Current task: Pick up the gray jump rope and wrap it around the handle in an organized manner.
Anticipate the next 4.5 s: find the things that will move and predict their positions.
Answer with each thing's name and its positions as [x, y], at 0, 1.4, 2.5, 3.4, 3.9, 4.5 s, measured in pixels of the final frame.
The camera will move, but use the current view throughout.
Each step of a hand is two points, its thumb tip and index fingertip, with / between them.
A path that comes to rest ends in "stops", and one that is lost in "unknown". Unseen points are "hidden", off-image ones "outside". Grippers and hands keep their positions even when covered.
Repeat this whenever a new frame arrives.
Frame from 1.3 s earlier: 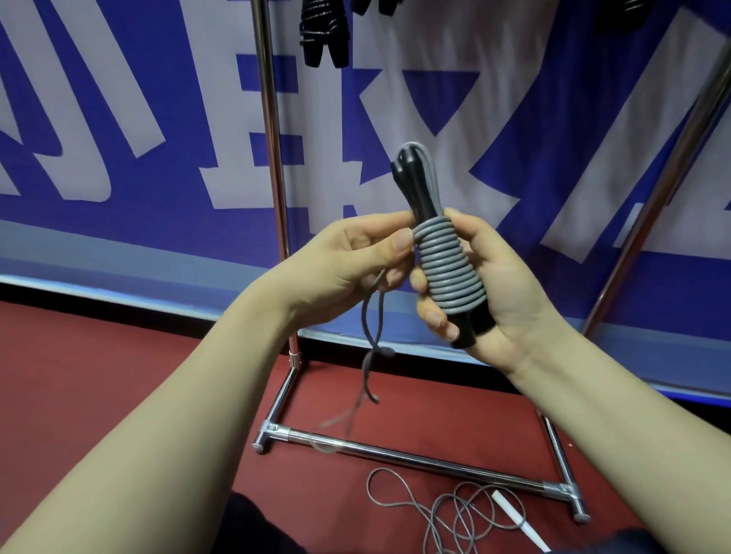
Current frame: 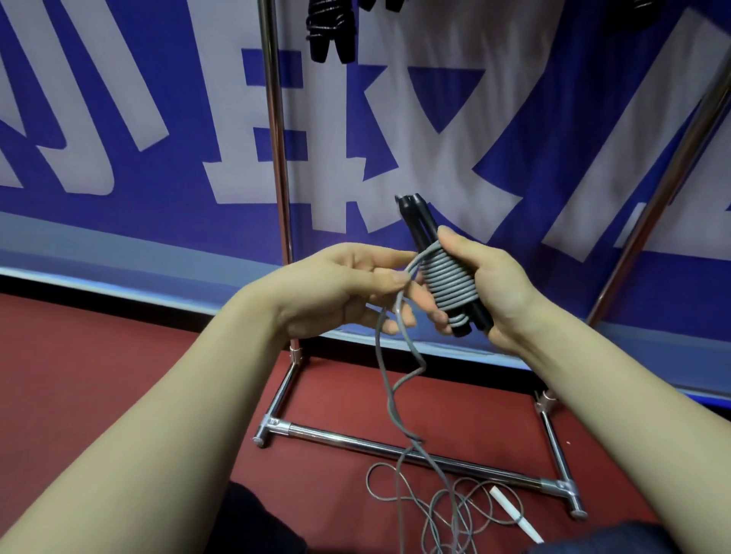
gray jump rope with black handles: [447, 274] [460, 280] [446, 286] [434, 284] [451, 277] [436, 278]
left hand: [412, 284]/[438, 276] [426, 261]/[441, 287] [426, 254]/[432, 304] [422, 242]/[409, 278] [433, 242]/[437, 248] [437, 229]/[406, 265]
right hand: [433, 228]/[415, 279] [442, 237]/[425, 284] [444, 228]/[389, 310] [421, 228]/[407, 295] [450, 212]/[423, 288] [422, 261]/[394, 293]

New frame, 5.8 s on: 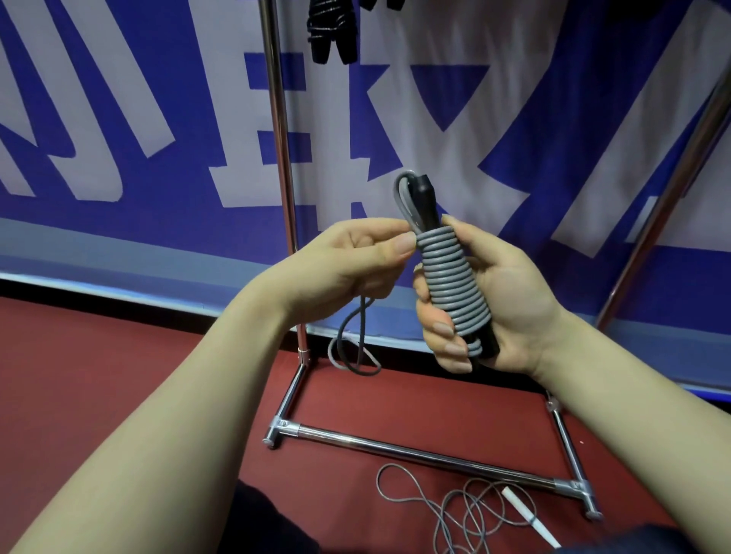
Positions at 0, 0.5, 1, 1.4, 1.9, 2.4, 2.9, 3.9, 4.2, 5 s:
gray jump rope with black handles: [450, 274] [454, 259] [437, 279] [442, 285] [453, 290] [432, 272] [453, 272] [447, 281] [454, 284] [428, 295]
left hand: [434, 245]/[438, 264] [431, 214]/[428, 247] [435, 226]/[394, 271] [411, 257]/[403, 276] [446, 238]/[451, 256] [419, 224]/[408, 248] [419, 249]/[419, 262] [424, 224]/[441, 253] [429, 229]/[432, 250] [428, 226]/[393, 268]
right hand: [439, 219]/[429, 298] [453, 196]/[409, 270] [427, 220]/[399, 281] [414, 227]/[410, 295] [432, 230]/[422, 327] [420, 214]/[380, 269] [442, 215]/[415, 279] [428, 218]/[420, 314] [457, 225]/[424, 313] [421, 221]/[392, 292]

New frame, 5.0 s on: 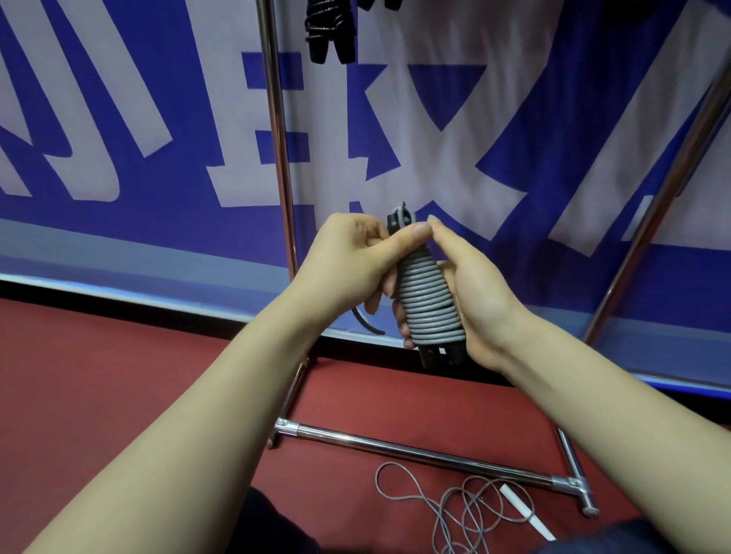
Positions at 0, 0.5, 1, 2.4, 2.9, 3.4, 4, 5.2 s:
gray jump rope with black handles: [426, 294] [443, 290] [453, 301] [459, 287] [472, 301] [433, 282] [450, 295] [458, 297]
left hand: [426, 226]/[391, 267] [409, 249]/[429, 251] [430, 247]/[458, 253] [413, 232]/[432, 254] [439, 241]/[444, 275] [420, 223]/[404, 258] [412, 269]/[422, 276] [425, 246]/[432, 239]
right hand: [419, 221]/[390, 291] [428, 222]/[412, 282] [436, 225]/[425, 323] [446, 213]/[437, 303] [467, 212]/[452, 340] [422, 220]/[390, 263] [425, 222]/[414, 286] [442, 222]/[425, 295]

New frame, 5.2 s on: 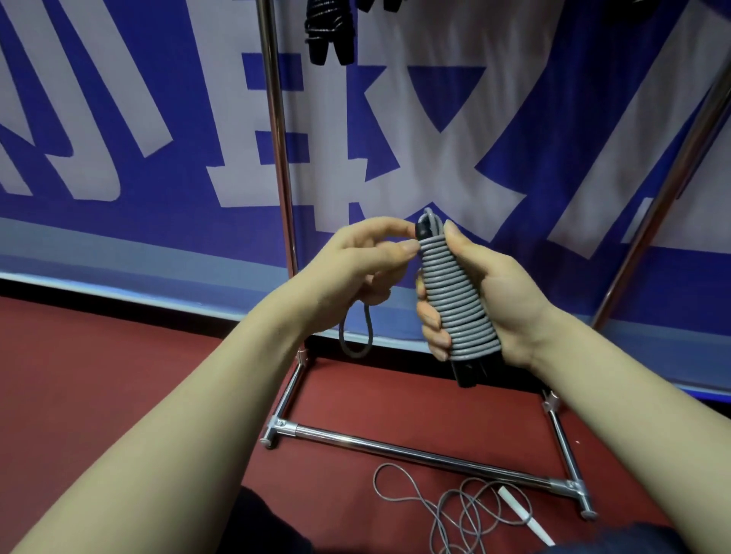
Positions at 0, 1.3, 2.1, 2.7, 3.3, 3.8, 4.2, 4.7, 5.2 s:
gray jump rope with black handles: [455, 299] [429, 245] [441, 277] [443, 283] [457, 274] [413, 259] [380, 247] [386, 239] [362, 234]
left hand: [422, 248]/[429, 241] [425, 206]/[428, 221] [426, 219]/[428, 245] [430, 237]/[421, 273] [429, 214]/[452, 261] [409, 200]/[437, 208] [370, 179]/[409, 193] [369, 171]/[406, 175] [344, 166]/[371, 171]
right hand: [439, 225]/[421, 297] [410, 285]/[414, 256] [443, 220]/[387, 272] [423, 206]/[417, 290] [445, 188]/[412, 266] [437, 184]/[451, 224] [405, 250]/[408, 178] [425, 142]/[411, 121] [414, 133]/[377, 131]

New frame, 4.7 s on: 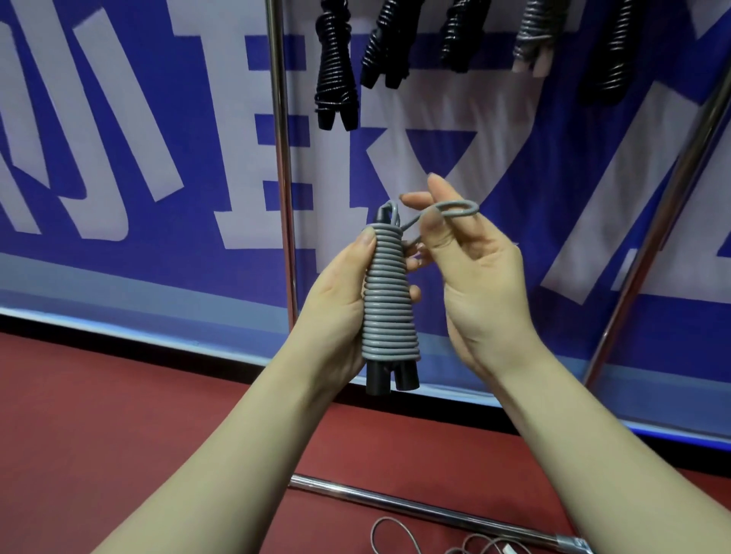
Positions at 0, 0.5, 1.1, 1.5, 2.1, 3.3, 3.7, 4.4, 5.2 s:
gray jump rope with black handles: [389, 297] [366, 289] [350, 293] [356, 289] [357, 286] [358, 291] [363, 291] [358, 296] [364, 321]
left hand: [374, 233]/[407, 237] [351, 229]/[375, 231] [345, 239]/[359, 235] [354, 240]/[356, 222] [353, 241]/[357, 216] [358, 250]/[361, 218] [359, 249]/[365, 221] [365, 262]/[366, 226] [386, 296]/[395, 262]
right hand: [426, 215]/[413, 193] [414, 198]/[381, 196] [380, 207]/[361, 217] [378, 219]/[371, 215] [377, 228]/[368, 218] [383, 228]/[379, 243] [396, 220]/[385, 218] [387, 233]/[386, 257] [397, 271]/[384, 288]

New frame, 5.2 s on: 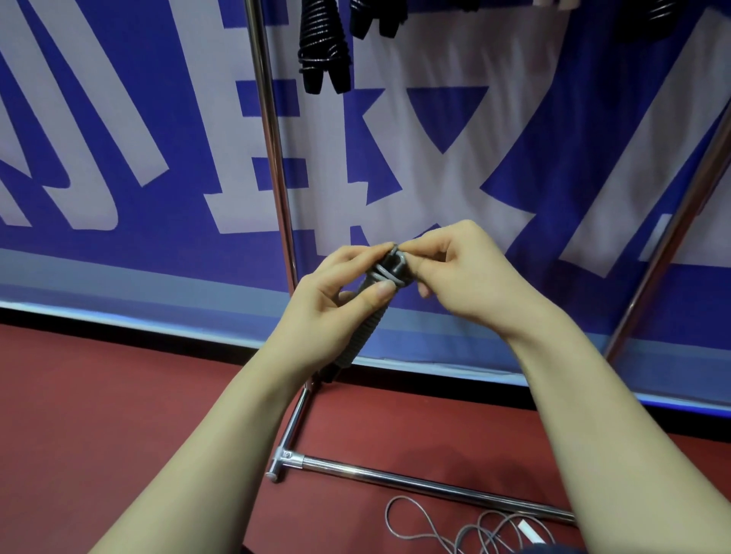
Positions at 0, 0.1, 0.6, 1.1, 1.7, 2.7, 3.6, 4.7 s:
gray jump rope with black handles: [365, 314] [364, 312] [381, 310] [370, 291] [391, 301] [405, 285] [430, 293] [440, 334]
left hand: [389, 286]/[398, 246] [386, 280]/[392, 242] [400, 274]/[400, 233] [378, 241]/[369, 200] [369, 242]/[361, 235] [375, 254]/[349, 263] [413, 278]/[404, 292] [419, 288]/[410, 287]
right hand: [400, 256]/[387, 275] [400, 250]/[381, 263] [406, 250]/[396, 253] [411, 203]/[366, 220] [377, 249]/[361, 241] [374, 280]/[377, 229] [390, 283]/[428, 283] [411, 345]/[424, 323]

